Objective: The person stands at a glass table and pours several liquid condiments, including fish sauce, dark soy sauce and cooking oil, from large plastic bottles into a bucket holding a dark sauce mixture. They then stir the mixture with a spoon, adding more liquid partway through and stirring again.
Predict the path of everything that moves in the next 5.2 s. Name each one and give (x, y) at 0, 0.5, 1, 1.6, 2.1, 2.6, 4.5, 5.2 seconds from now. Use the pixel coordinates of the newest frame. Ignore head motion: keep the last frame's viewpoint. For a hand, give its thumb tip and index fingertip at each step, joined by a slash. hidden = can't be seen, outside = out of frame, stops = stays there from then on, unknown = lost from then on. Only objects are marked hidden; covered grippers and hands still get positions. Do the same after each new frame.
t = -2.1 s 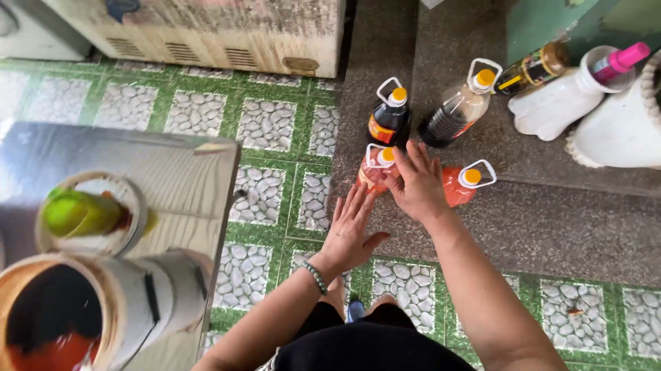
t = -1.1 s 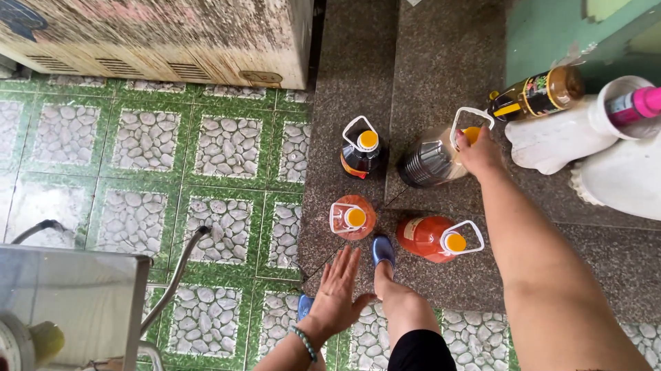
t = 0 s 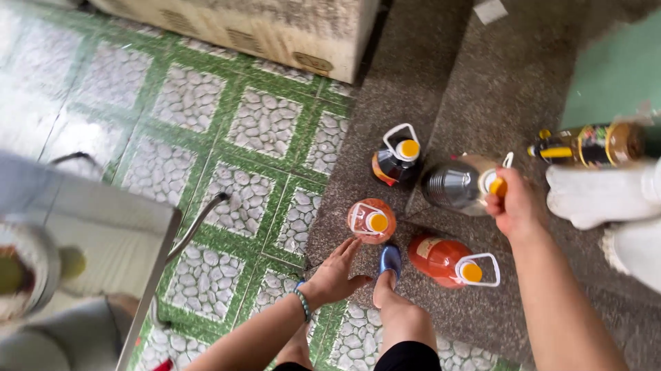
large clear bottle of dark sauce with white handle: (464, 185) (385, 249) outside outside outside outside stops
orange bottle cap: (498, 187) hidden hidden outside outside (149, 247) hidden outside
yellowish sauce bottle with black label and yellow handle: (589, 145) hidden hidden hidden hidden hidden (536, 152) (254, 95)
small yellow bottle cap: (532, 150) hidden hidden hidden hidden hidden (478, 136) (198, 250)
left hand: (368, 282)/(355, 237) (301, 231)/(322, 237) outside/(140, 369) outside outside (199, 369)/(225, 354) (368, 252)/(372, 262) (223, 232)/(225, 209)

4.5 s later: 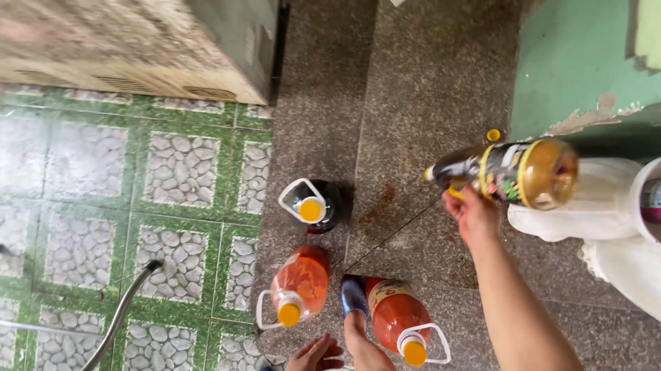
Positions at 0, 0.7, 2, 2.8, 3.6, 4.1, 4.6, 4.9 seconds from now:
yellowish sauce bottle with black label and yellow handle: (508, 172) outside outside outside outside outside outside outside
small yellow bottle cap: (428, 174) outside hidden outside outside outside outside outside
left hand: (323, 336)/(332, 343) outside outside outside outside outside outside outside
right hand: (463, 186)/(460, 183) outside outside outside outside outside outside outside

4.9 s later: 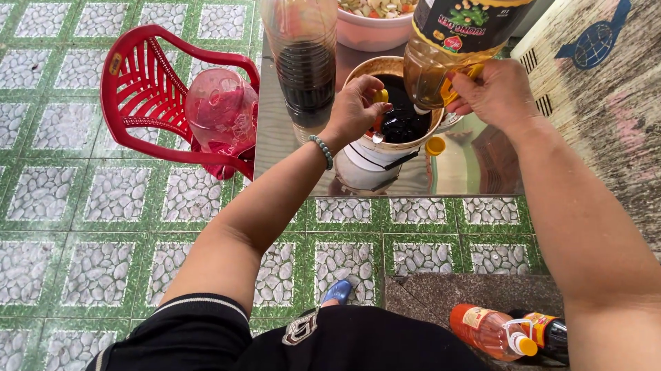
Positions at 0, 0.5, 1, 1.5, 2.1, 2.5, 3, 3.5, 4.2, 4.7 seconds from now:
yellowish sauce bottle with black label and yellow handle: (460, 36) (451, 44) (490, 87) (477, 70) (488, 56) (468, 38) (512, 32) (507, 84) (497, 66) (508, 71)
right hand: (452, 78)/(448, 81) (451, 84)/(451, 90) (450, 119)/(456, 100) (453, 101)/(450, 91) (461, 91)/(456, 96) (451, 80)/(446, 85) (469, 76)/(462, 73) (465, 117)/(469, 102) (467, 116)/(463, 111) (467, 121)/(464, 115)

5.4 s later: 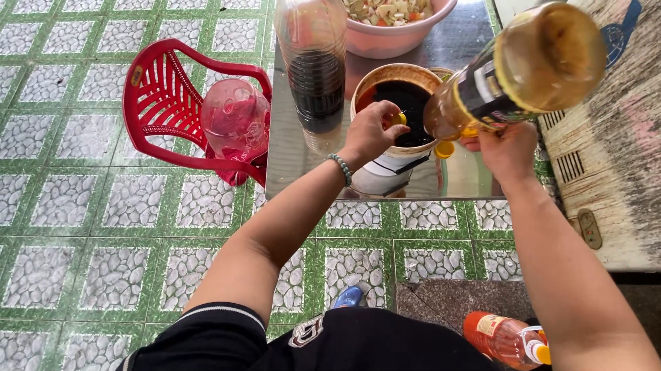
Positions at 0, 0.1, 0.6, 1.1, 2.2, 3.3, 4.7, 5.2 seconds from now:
yellowish sauce bottle with black label and yellow handle: (511, 77) (527, 82) (536, 77) (499, 102) (567, 278) outside hidden hidden
small yellow bottle cap: (399, 120) (398, 118) (397, 116) (404, 104) (473, 245) outside hidden hidden
long metal spoon: (387, 140) (387, 140) (387, 140) (387, 140) (387, 140) hidden hidden (469, 147)
left hand: (407, 130)/(399, 113) (405, 127)/(396, 111) (398, 124)/(397, 107) (409, 110)/(407, 104) (465, 242)/(512, 217) (403, 316)/(410, 300) (383, 192)/(379, 183) (402, 148)/(398, 145)
right hand: (474, 120)/(468, 121) (484, 115)/(477, 115) (489, 113)/(479, 111) (493, 115)/(484, 114) (528, 274)/(513, 271) outside (453, 147)/(453, 145) (470, 148)/(467, 141)

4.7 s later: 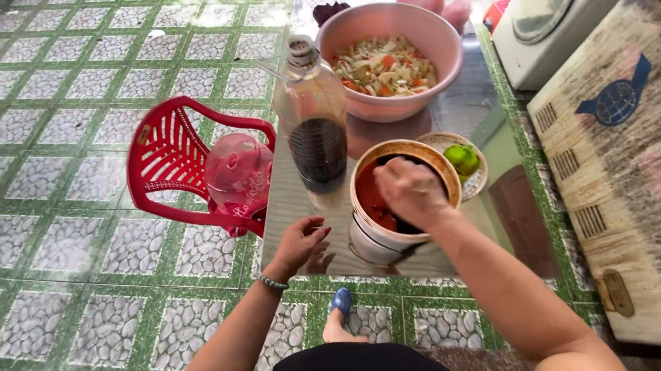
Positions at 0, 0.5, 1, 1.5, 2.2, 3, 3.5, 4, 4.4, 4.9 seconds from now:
long metal spoon: hidden (391, 187) (396, 182) (391, 214) (406, 208) (417, 214) (405, 190) (422, 192) (412, 203) (420, 184)
left hand: (325, 233)/(325, 223) (337, 188)/(338, 184) (343, 183)/(350, 192) (352, 186)/(355, 193) stops
right hand: (376, 187)/(377, 185) (395, 188)/(393, 180) (392, 192)/(397, 189) (413, 202)/(415, 204) (398, 199)/(395, 209) (415, 212)/(415, 214) (402, 207)/(402, 200) (441, 201)/(435, 197) (410, 211)/(411, 206) (442, 193)/(436, 190)

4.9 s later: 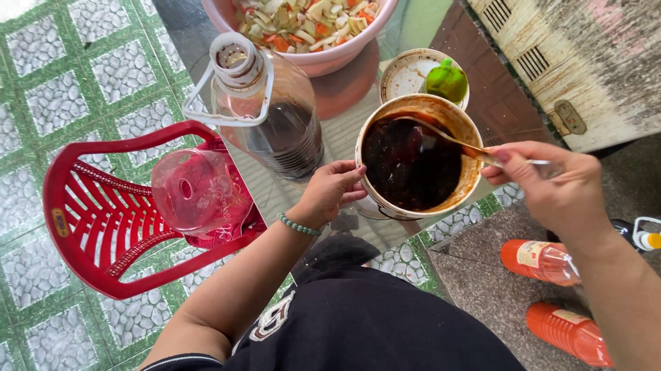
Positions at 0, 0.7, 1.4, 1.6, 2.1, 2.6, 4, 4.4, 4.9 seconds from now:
long metal spoon: (475, 151) (428, 166) (420, 148) (435, 131) (508, 154) (441, 160) (487, 147) (435, 152) (474, 170)
right hand: (509, 156)/(495, 151) (431, 173)/(425, 171) (422, 158)/(420, 152) (421, 131)/(417, 133) (548, 152)/(532, 155) (430, 166)/(433, 159) (526, 140)/(510, 148) (425, 153)/(423, 147) (522, 160)/(506, 164)

